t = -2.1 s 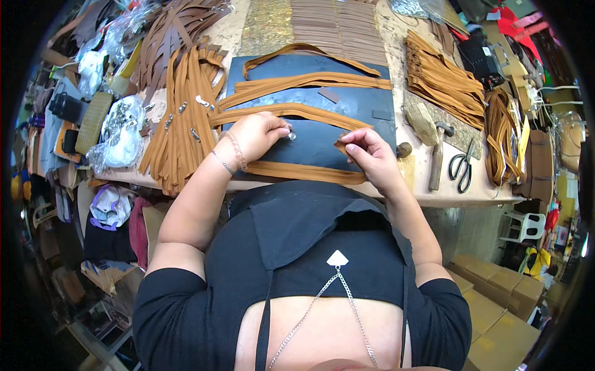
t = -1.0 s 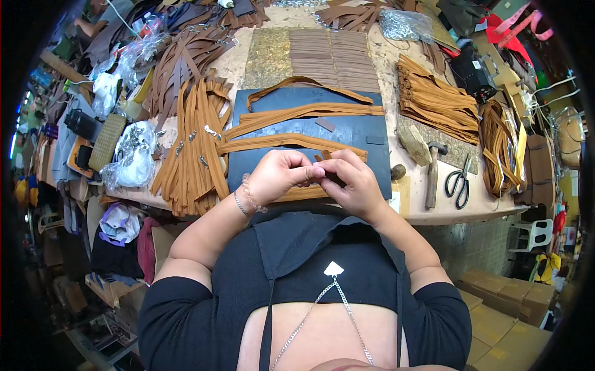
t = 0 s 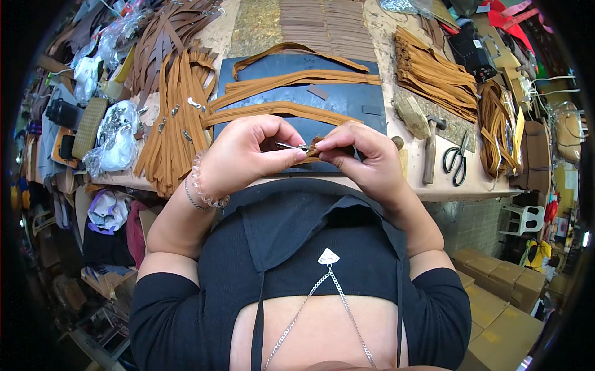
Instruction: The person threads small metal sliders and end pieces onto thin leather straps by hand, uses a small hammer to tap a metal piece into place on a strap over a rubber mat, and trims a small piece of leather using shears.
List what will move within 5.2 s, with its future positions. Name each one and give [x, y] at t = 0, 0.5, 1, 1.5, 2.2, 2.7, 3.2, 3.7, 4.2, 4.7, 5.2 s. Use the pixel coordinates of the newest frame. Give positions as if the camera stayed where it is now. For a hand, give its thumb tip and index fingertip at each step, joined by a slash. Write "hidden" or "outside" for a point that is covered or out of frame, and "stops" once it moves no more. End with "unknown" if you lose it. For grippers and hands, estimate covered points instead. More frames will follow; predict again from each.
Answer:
small metal zipper slider: [306, 147] [307, 150] [314, 153] [324, 143] [327, 136] [319, 136] [320, 142] [320, 143] [320, 138] [319, 133] [324, 136]
tan zipper strip: [309, 160] [316, 165] [316, 171] [325, 173] [325, 172] [321, 160] [322, 159] [323, 157] [324, 150] [324, 141] [331, 137]
left hand: [302, 158]/[298, 147] [305, 160]/[301, 149] [306, 153]/[305, 151] [314, 136]/[311, 146] [317, 132]/[317, 143] [309, 140]/[311, 138] [311, 146]/[311, 142] [311, 144]/[315, 142] [310, 143]/[316, 138] [310, 141]/[313, 135] [317, 142]/[317, 137]
right hand: [328, 158]/[321, 147] [327, 161]/[321, 153] [323, 161]/[322, 150] [328, 150]/[329, 136] [333, 140]/[338, 133] [335, 145]/[345, 136] [331, 149]/[349, 137] [329, 152]/[341, 140] [330, 147]/[338, 126] [329, 141]/[330, 128] [328, 143]/[333, 132]

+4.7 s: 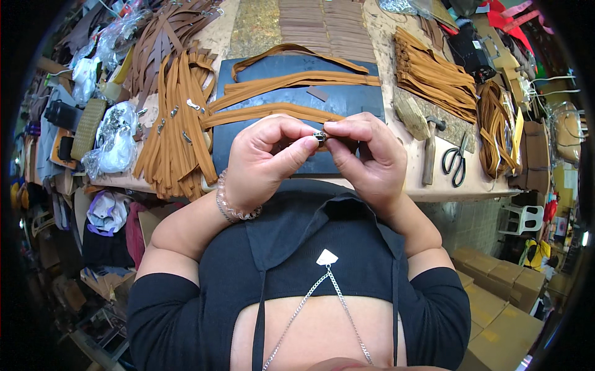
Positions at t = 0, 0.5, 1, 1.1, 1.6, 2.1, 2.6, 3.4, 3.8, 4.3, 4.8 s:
small metal zipper slider: [320, 136] [325, 138] [316, 147] [316, 144] [318, 143] [320, 144] [323, 144] [318, 154] [319, 159] [320, 165] [320, 158]
tan zipper strip: [324, 144] [331, 140] [322, 155] [321, 152] [329, 140] [328, 136] [332, 139] [323, 171] [328, 156] [328, 160] [333, 154]
left hand: [311, 144]/[314, 138] [317, 145]/[317, 140] [308, 154]/[304, 152] [307, 151]/[303, 148] [311, 151]/[311, 146] [312, 151]/[310, 147] [315, 155]/[311, 146] [309, 164]/[303, 157] [311, 169]/[305, 161] stops
right hand: [329, 144]/[331, 131] [328, 146]/[333, 135] [330, 158]/[322, 143] [324, 156]/[325, 133] [324, 154]/[337, 142] [327, 154]/[331, 142] [329, 159]/[336, 147] [328, 159]/[337, 134] [329, 162]/[350, 141] [332, 163]/[352, 152] [329, 163]/[361, 148]

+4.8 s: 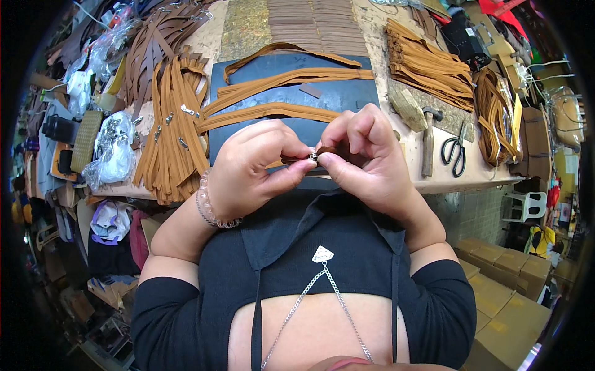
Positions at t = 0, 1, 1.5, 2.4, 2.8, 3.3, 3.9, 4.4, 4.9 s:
small metal zipper slider: [313, 157] [313, 176] [311, 163] [309, 153] [312, 147] [313, 150] [326, 166] [322, 168] [317, 165]
tan zipper strip: [325, 152] [324, 182] [321, 158] [321, 149] [321, 147] [325, 149] [331, 157] [332, 162] [326, 159]
left hand: [306, 169]/[300, 157] [304, 187]/[299, 174] [304, 175]/[297, 164] [302, 159]/[300, 155] [298, 148]/[304, 146] [304, 161]/[302, 150] [316, 174]/[316, 157] [313, 176]/[315, 160] [308, 176]/[303, 164]
right hand: [322, 161]/[353, 144] [321, 175]/[334, 152] [318, 167]/[329, 127] [321, 162]/[342, 145] [325, 157]/[349, 142] [321, 165]/[341, 142] [323, 165]/[342, 143] [322, 169]/[346, 161] [316, 165]/[341, 158]

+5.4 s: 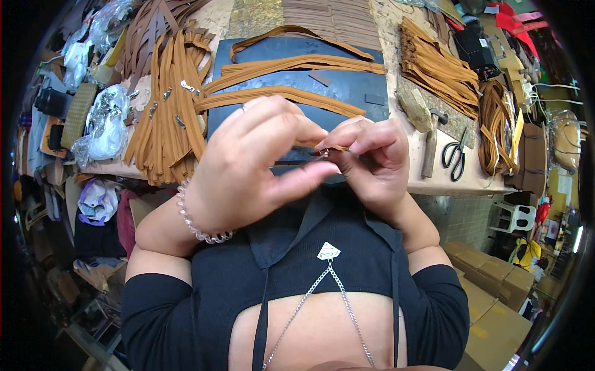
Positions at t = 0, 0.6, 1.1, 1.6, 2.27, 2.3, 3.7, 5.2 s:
small metal zipper slider: [324, 152] [313, 151] [316, 162] [316, 154] [318, 153] [318, 152] [311, 149] [329, 171]
tan zipper strip: [337, 149] [323, 151] [322, 144] [321, 143] [334, 151] [334, 152] [315, 143] [332, 175]
left hand: [315, 165]/[317, 141] [310, 165]/[302, 152] [314, 171]/[305, 156] [316, 169]/[305, 152] [312, 169]/[308, 150] [311, 170]/[307, 151] [306, 155]/[296, 150] [309, 177]/[314, 164]
right hand: [329, 158]/[355, 151] [326, 166]/[342, 162] [330, 172]/[344, 173] [334, 164]/[340, 167] [333, 163]/[350, 157] [331, 164]/[347, 157] [320, 157]/[321, 150] [335, 170]/[332, 164]

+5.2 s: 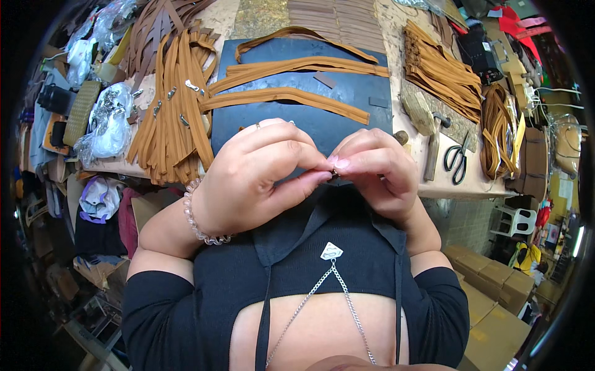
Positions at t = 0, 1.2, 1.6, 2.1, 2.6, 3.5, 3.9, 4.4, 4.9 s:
small metal zipper slider: [334, 173] [343, 166] [335, 175] [326, 180] [320, 174] [325, 179] [324, 174] [323, 168] [325, 174]
tan zipper strip: [337, 176] [317, 156] [323, 155] [331, 158] [314, 146] [282, 124] [266, 113] [315, 151] [302, 128]
left hand: [314, 178]/[320, 165] [323, 171]/[333, 151] [313, 176]/[325, 167] [310, 167]/[321, 168] [319, 160]/[318, 156] [310, 180]/[314, 170] [313, 171]/[310, 165] [309, 159]/[315, 139] [310, 179]/[314, 164]
right hand: [340, 171]/[337, 166] [346, 167]/[353, 157] [343, 176]/[343, 167] [338, 184]/[336, 173] [338, 169]/[334, 164] [336, 176]/[332, 169] [329, 184]/[325, 174] [332, 165]/[340, 164] [333, 175]/[358, 163]

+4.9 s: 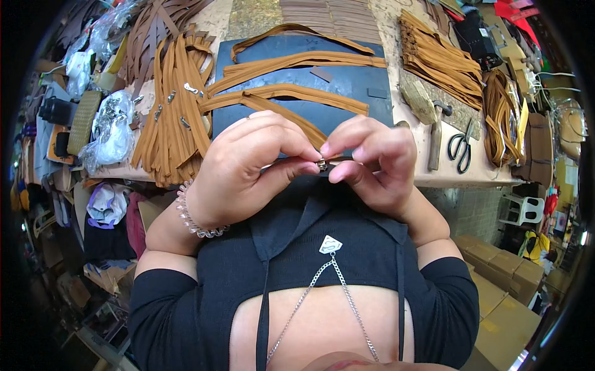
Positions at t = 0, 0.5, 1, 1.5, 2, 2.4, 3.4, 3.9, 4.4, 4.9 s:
small metal zipper slider: [322, 165] [308, 165] [313, 134] [313, 125] [314, 118] [314, 112] [301, 103] hidden hidden hidden
tan zipper strip: [296, 122] [316, 153] [321, 127] [303, 110] [313, 95] [307, 121] [306, 94] [308, 94] [305, 109] [302, 110]
left hand: [307, 171]/[310, 156] [303, 156]/[305, 144] [306, 141]/[311, 112] [295, 135]/[302, 130] [301, 111]/[315, 108] [291, 90]/[310, 89] [296, 101]/[298, 100] [288, 98]/[291, 100] [285, 111]/[287, 113] [283, 113]/[286, 114]
right hand: [330, 167]/[353, 152] [316, 169]/[331, 153] [311, 161]/[322, 147] [313, 143]/[322, 136] [323, 107]/[324, 108] [317, 123]/[323, 125] [306, 110]/[311, 114] [297, 114]/[305, 116] [296, 128]/[301, 134] [295, 131]/[303, 138]

